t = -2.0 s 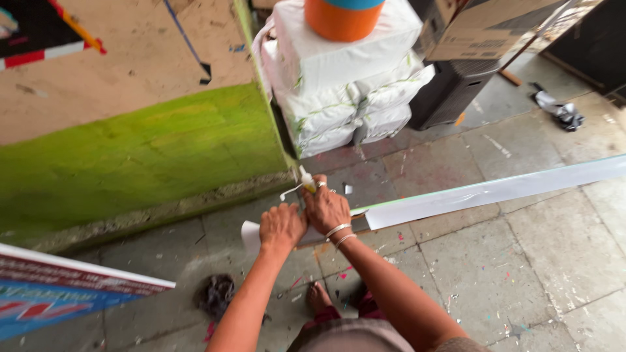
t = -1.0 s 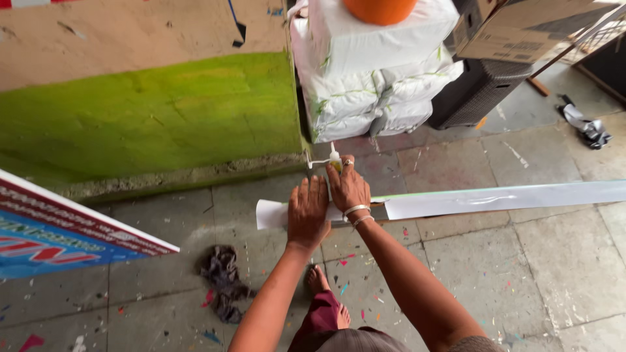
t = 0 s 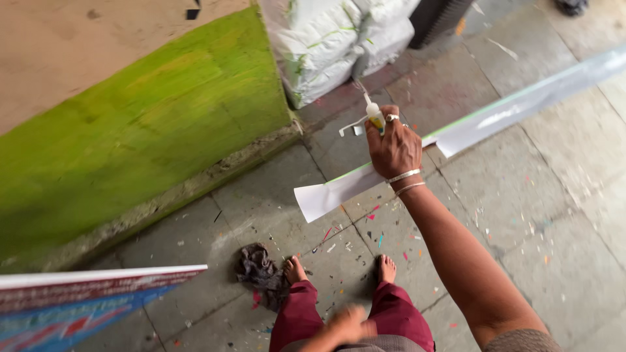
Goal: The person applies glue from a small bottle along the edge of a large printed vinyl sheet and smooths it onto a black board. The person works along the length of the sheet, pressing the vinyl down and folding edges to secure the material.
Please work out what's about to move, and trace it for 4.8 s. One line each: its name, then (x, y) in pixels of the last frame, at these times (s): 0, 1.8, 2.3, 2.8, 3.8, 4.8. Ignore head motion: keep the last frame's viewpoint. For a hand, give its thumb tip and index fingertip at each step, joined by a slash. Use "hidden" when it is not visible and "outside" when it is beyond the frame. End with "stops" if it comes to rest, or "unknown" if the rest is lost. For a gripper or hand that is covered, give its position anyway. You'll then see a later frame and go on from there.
small white glue bottle: (375, 114) hidden hidden hidden (459, 182) (407, 207)
large black framed board covered with printed vinyl: (469, 132) (395, 120) (408, 128) (425, 132) (436, 129) (427, 132)
left hand: (382, 325)/(370, 318) (322, 166)/(316, 160) (343, 177)/(339, 170) (350, 177)/(341, 174) (360, 187)/(347, 184) (361, 189)/(349, 186)

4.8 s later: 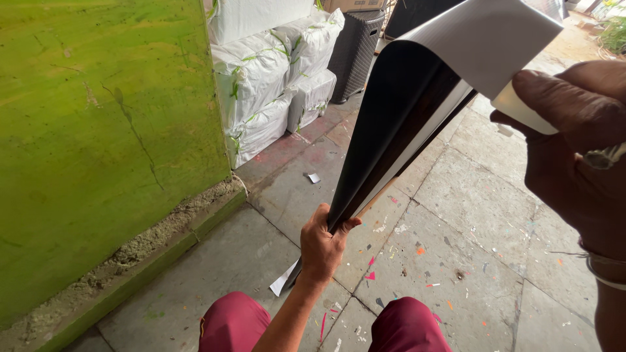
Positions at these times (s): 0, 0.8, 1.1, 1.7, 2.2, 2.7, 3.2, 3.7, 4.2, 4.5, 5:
small white glue bottle: (526, 104) (451, 164) (429, 184) (402, 197) (387, 202) (372, 218) (404, 217) (362, 261) (367, 273) hidden hidden
large black framed board covered with printed vinyl: (421, 108) (427, 96) (420, 101) (412, 109) (407, 111) (405, 115) (399, 134) (383, 155) (398, 156) (398, 160) (394, 164)
left hand: (360, 220)/(341, 225) (364, 219)/(343, 225) (364, 219)/(347, 225) (358, 211)/(339, 226) (363, 211)/(345, 223) (361, 209)/(344, 219) (364, 210)/(348, 218) (362, 207)/(351, 212) (375, 205)/(360, 213) (378, 203)/(360, 214) (378, 198)/(366, 203)
right hand: (516, 106)/(525, 85) (464, 162)/(452, 150) (437, 177)/(429, 171) (409, 187)/(404, 189) (398, 199)/(389, 200) (383, 221)/(370, 217) (392, 222)/(406, 205) (352, 266)/(365, 254) (349, 264)/(358, 256) (350, 268)/(353, 258) (344, 281)/(349, 275)

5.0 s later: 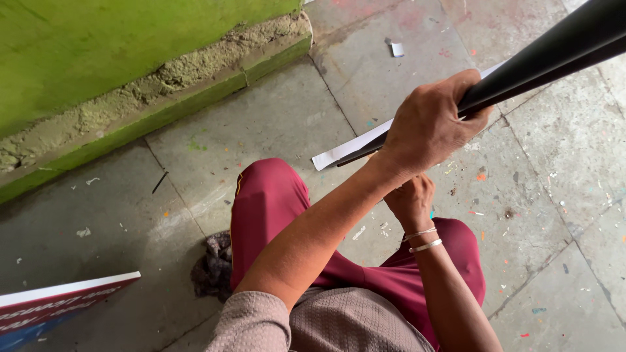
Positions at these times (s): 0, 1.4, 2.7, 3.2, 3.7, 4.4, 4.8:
large black framed board covered with printed vinyl: (548, 57) (529, 65) outside outside (497, 4) (506, 28) (516, 97)
left hand: (490, 100)/(469, 102) (488, 115)/(462, 110) (428, 127)/(416, 129) (365, 143)/(356, 149) (352, 151)/(350, 158) (350, 171)/(346, 178) (359, 171)/(356, 179)
right hand: (386, 177)/(394, 173) (407, 199)/(402, 197) (432, 102)/(442, 100) (419, 70)/(438, 94) (397, 104)/(414, 114) (380, 133)/(388, 136) (396, 145)/(404, 150)

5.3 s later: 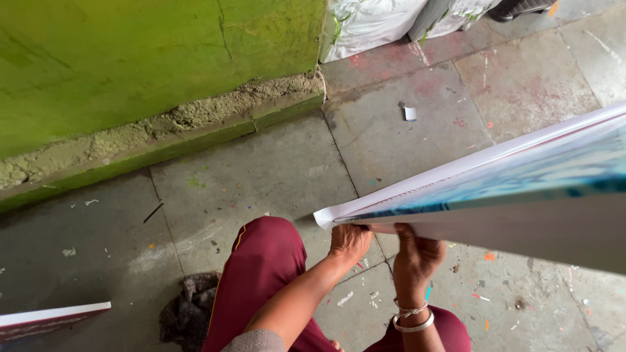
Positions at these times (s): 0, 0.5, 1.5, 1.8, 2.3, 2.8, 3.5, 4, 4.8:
large black framed board covered with printed vinyl: (509, 200) (512, 207) (506, 204) (501, 211) (515, 215) (533, 214) (569, 191) outside outside
left hand: (365, 228)/(361, 233) (364, 240)/(361, 246) (357, 211)/(347, 199) (371, 221)/(364, 198) (352, 209)/(344, 192) (345, 205)/(342, 190) (377, 215)/(376, 181) (489, 185)/(522, 108) unknown
right hand: (403, 227)/(409, 224) (405, 230)/(405, 232) (412, 232)/(415, 236) (415, 234)/(415, 239) (416, 239)/(418, 240) (416, 240)/(418, 241) (396, 220)/(396, 216) (384, 203)/(390, 194) (366, 184)/(364, 179)

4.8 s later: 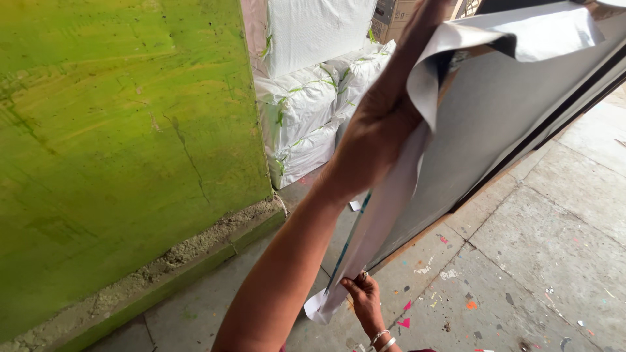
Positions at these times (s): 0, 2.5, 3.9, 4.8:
large black framed board covered with printed vinyl: (474, 132) (466, 127) (442, 138) (461, 122)
left hand: (434, 93)/(420, 40) outside/(377, 25) (338, 177)/(353, 191) (346, 182)/(342, 142)
right hand: (339, 271)/(336, 267) (344, 246)/(343, 248) (352, 248)/(350, 248) (350, 241)/(348, 243)

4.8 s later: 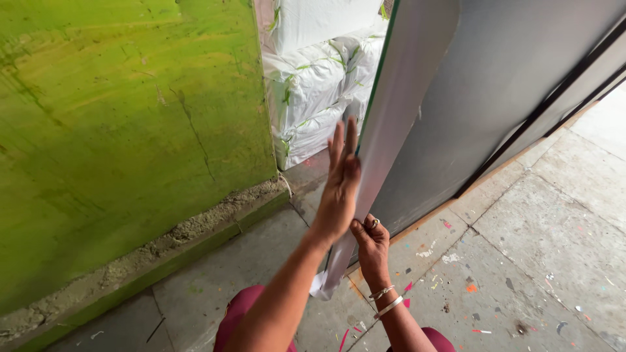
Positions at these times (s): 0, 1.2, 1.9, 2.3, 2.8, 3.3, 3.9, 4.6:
large black framed board covered with printed vinyl: (474, 103) (463, 118) (439, 146) (461, 186) (469, 200) (472, 204) (481, 209) (497, 111)
left hand: (354, 162)/(351, 121) (402, 19)/(404, 19) (342, 229)/(341, 208) (336, 264)/(330, 247) (332, 270)/(323, 257) (349, 296)/(342, 283) (359, 297)/(360, 300) (364, 191)/(365, 163)
right hand: (354, 223)/(352, 224) (356, 227)/(353, 227) (368, 234)/(368, 234) (385, 242)/(385, 245) (402, 246)/(401, 248) (419, 245)/(423, 253) (421, 252)/(422, 257) (368, 230)/(365, 227)

